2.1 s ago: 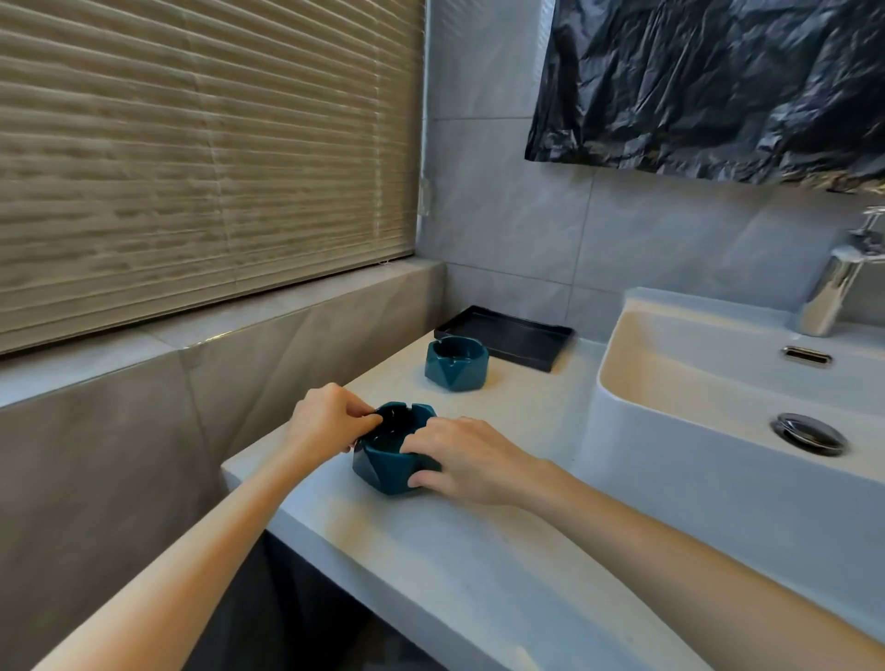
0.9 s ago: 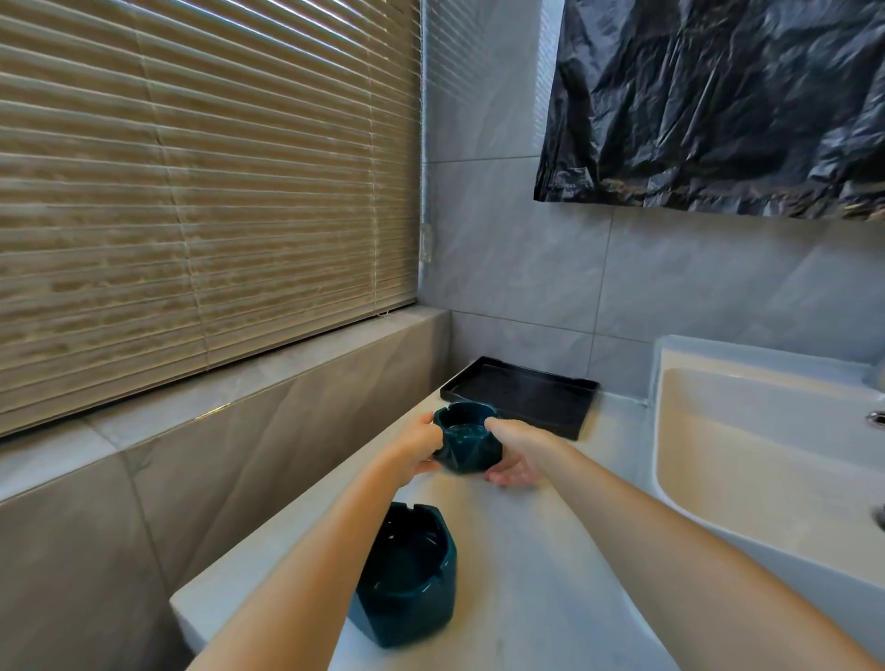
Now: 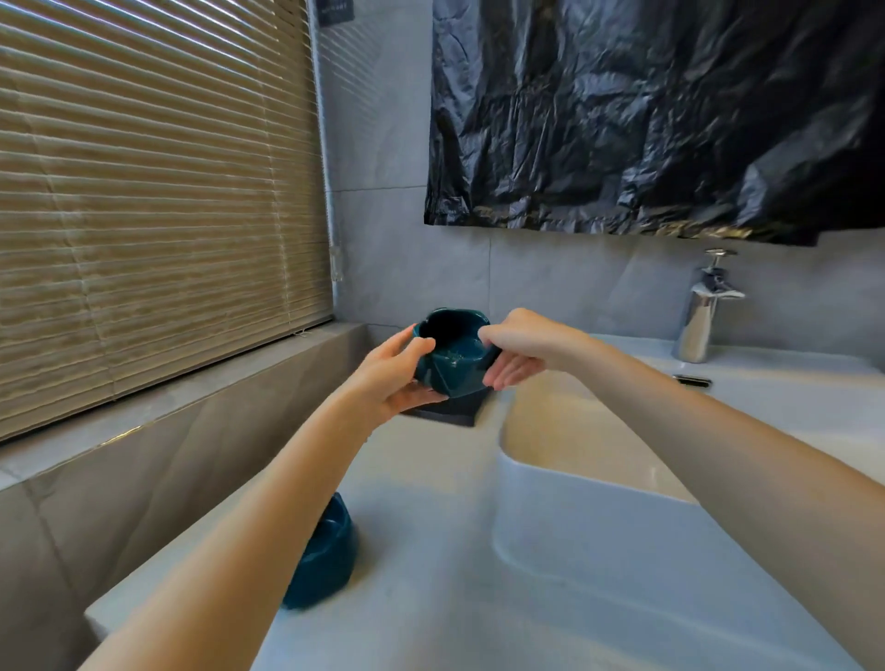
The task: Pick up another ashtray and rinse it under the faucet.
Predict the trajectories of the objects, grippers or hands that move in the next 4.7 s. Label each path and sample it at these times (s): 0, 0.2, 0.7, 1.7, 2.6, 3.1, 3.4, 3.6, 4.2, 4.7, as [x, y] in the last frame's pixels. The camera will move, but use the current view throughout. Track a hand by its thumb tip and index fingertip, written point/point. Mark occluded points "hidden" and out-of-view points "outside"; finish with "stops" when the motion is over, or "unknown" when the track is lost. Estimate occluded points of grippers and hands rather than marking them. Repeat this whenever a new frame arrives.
small teal faceted ashtray: [454, 351] [558, 373] [744, 388] [782, 385] [697, 364] [705, 357] [707, 358] [710, 360] [692, 375] [694, 387]
left hand: [434, 342]/[441, 327] [529, 356]/[536, 360] [706, 389]/[715, 383] [764, 406]/[766, 349] [679, 356]/[666, 366] [685, 349]/[672, 356] [688, 350]/[675, 355] [689, 352]/[678, 357] [678, 364]/[660, 361] [683, 371]/[669, 375]
right hand: [486, 345]/[492, 361] [590, 356]/[595, 383] [783, 389]/[775, 393] [812, 390]/[800, 360] [701, 253]/[701, 244] [735, 245]/[694, 223] [737, 237]/[698, 220] [712, 241]/[705, 226] [740, 416]/[685, 391] [727, 417]/[678, 380]

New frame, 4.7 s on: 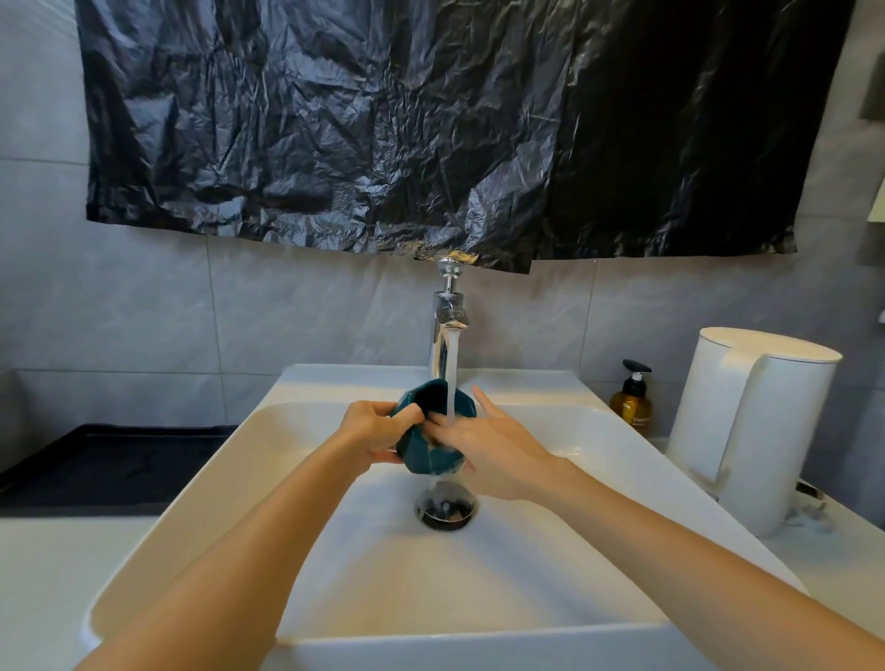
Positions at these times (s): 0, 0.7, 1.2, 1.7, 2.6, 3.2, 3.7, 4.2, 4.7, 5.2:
small teal faceted ashtray: [433, 426] [439, 431] [426, 429] [422, 430] [439, 422] [440, 429] [455, 437] [467, 434] [472, 407] [472, 422]
left hand: [421, 410]/[412, 413] [430, 415]/[418, 415] [421, 410]/[408, 404] [420, 411]/[406, 405] [418, 416]/[421, 425] [421, 424]/[425, 440] [434, 433]/[435, 444] [439, 424]/[433, 435] [455, 431]/[457, 391] [441, 396]/[439, 404]
right hand: [462, 456]/[416, 420] [475, 445]/[459, 439] [473, 450]/[445, 433] [452, 465]/[416, 445] [436, 469]/[419, 451] [437, 465]/[436, 453] [476, 439]/[463, 429] [487, 410]/[482, 407] [507, 395]/[505, 381] [499, 400]/[497, 384]

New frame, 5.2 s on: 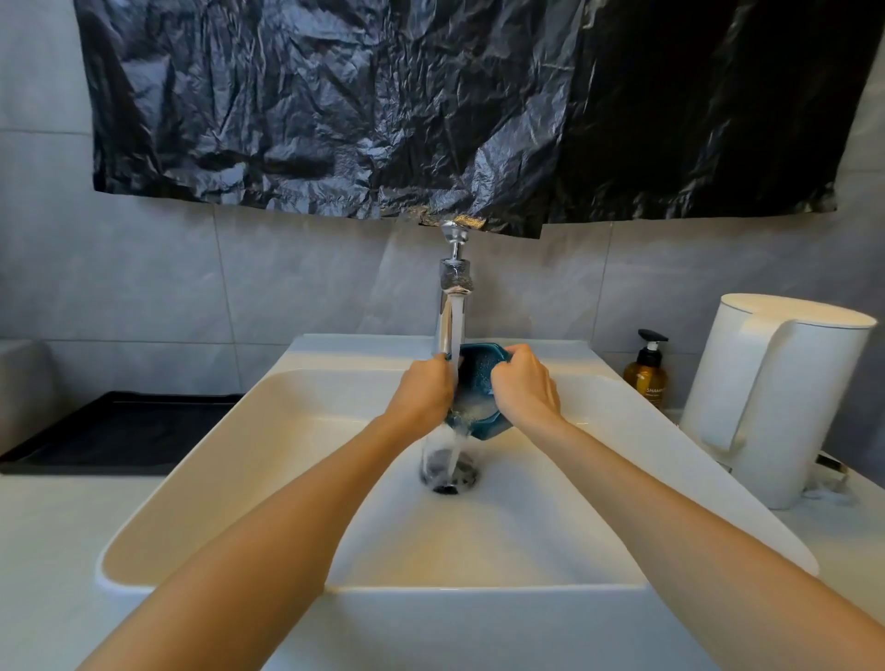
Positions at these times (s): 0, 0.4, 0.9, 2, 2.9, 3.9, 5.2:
small teal faceted ashtray: [477, 390] [486, 401] [485, 406] [479, 408] [483, 411] [475, 387] [461, 370]
left hand: [445, 364]/[445, 372] [474, 362]/[458, 388] [452, 415]/[466, 387] [470, 373]/[451, 398] [462, 378]/[450, 395] [454, 386]/[453, 371] [451, 396]/[457, 363]
right hand: [504, 368]/[503, 352] [511, 373]/[508, 371] [502, 377]/[493, 380] [493, 377]/[483, 368] [486, 374]/[483, 366] [499, 362]/[494, 343] [485, 376]/[488, 339]

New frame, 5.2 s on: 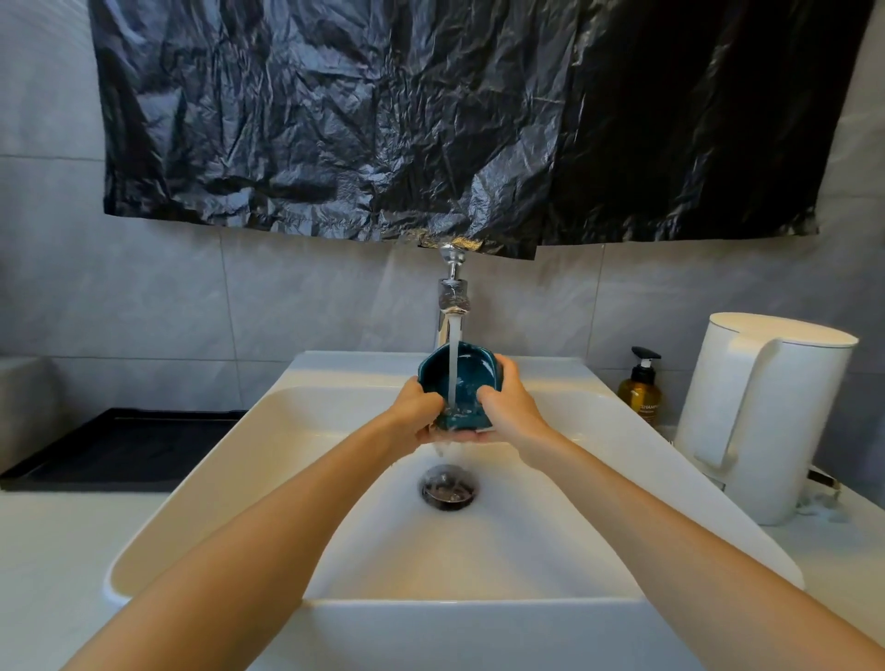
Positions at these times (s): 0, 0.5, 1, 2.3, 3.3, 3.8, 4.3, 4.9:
small teal faceted ashtray: [459, 387] [477, 412] [484, 402] [473, 405] [468, 381] [455, 393] [466, 404] [477, 412]
left hand: [449, 413]/[455, 381] [454, 395]/[456, 387] [472, 430]/[481, 382] [452, 392]/[451, 379] [448, 362]/[466, 386] [453, 354]/[461, 368] [465, 372]/[474, 381] [457, 355]/[476, 380]
right hand: [482, 393]/[485, 358] [497, 388]/[483, 373] [512, 369]/[498, 359] [495, 382]/[481, 365] [484, 393]/[489, 348] [438, 428]/[457, 378] [486, 354]/[447, 399] [479, 359]/[463, 407]

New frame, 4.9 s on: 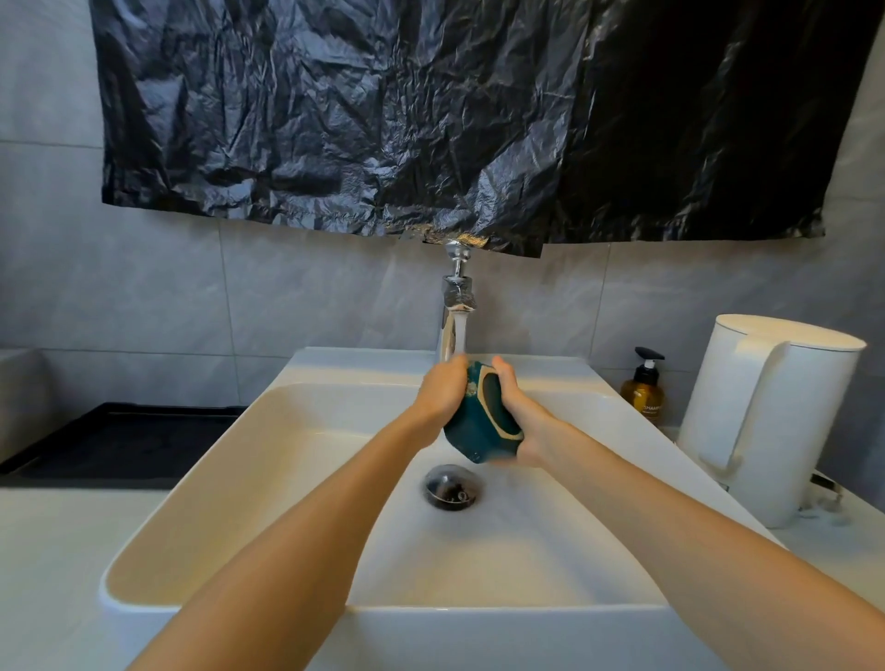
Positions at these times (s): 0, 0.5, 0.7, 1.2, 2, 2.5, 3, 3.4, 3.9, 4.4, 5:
small teal faceted ashtray: [481, 411] [489, 409] [495, 395] [468, 395] [486, 405] [476, 403] [479, 400] [484, 399] [470, 386] [492, 389] [484, 389]
left hand: [463, 353]/[481, 378] [490, 365]/[489, 363] [506, 384]/[477, 343] [456, 356]/[462, 365] [455, 342]/[470, 368] [468, 361]/[465, 364] [460, 356]/[466, 362] [469, 354]/[461, 359] [456, 358]/[463, 358] [476, 352]/[458, 341] [461, 358]/[447, 354]
right hand: [484, 358]/[466, 406] [486, 356]/[464, 401] [504, 355]/[478, 393] [460, 379]/[452, 401] [476, 384]/[469, 406] [468, 384]/[459, 400] [474, 374]/[459, 395] [477, 377]/[461, 390] [474, 372]/[465, 384] [493, 361]/[465, 374] [483, 372]/[465, 377]

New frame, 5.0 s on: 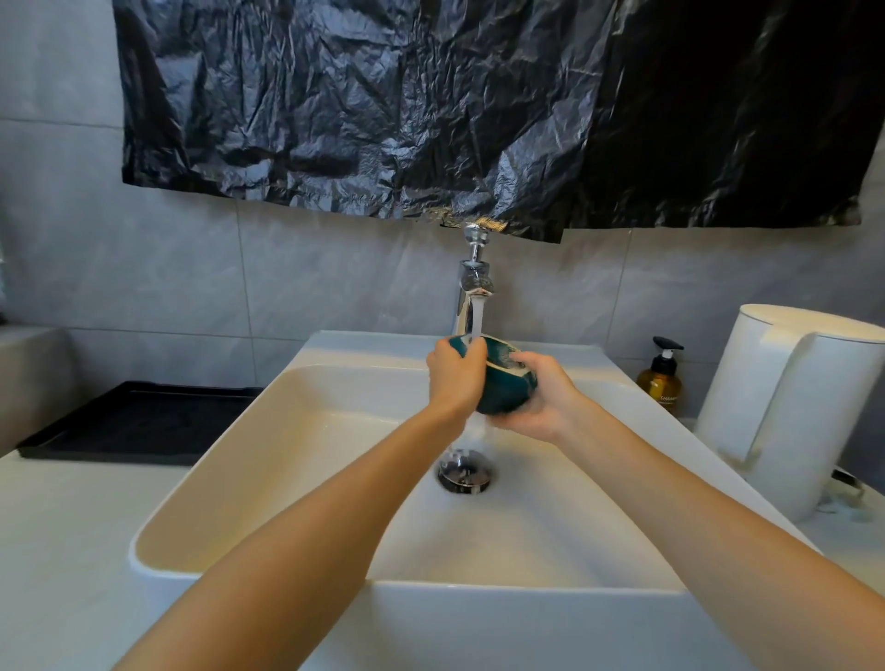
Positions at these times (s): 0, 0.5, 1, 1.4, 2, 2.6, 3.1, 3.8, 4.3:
small teal faceted ashtray: [499, 375] [505, 374] [513, 373] [486, 370] [449, 366] [448, 374] [460, 386] [453, 364] [469, 377]
left hand: [477, 343]/[462, 339] [483, 340]/[472, 340] [491, 343]/[493, 350] [483, 335]/[488, 351] [441, 327]/[451, 339] [443, 334]/[456, 345] [467, 344]/[477, 348] [446, 329]/[456, 340] [465, 340]/[473, 349]
right hand: [499, 358]/[481, 362] [506, 346]/[476, 361] [514, 353]/[493, 361] [491, 368]/[476, 377] [474, 353]/[448, 357] [467, 358]/[453, 326] [473, 350]/[453, 327] [464, 357]/[452, 363] [494, 345]/[480, 352]

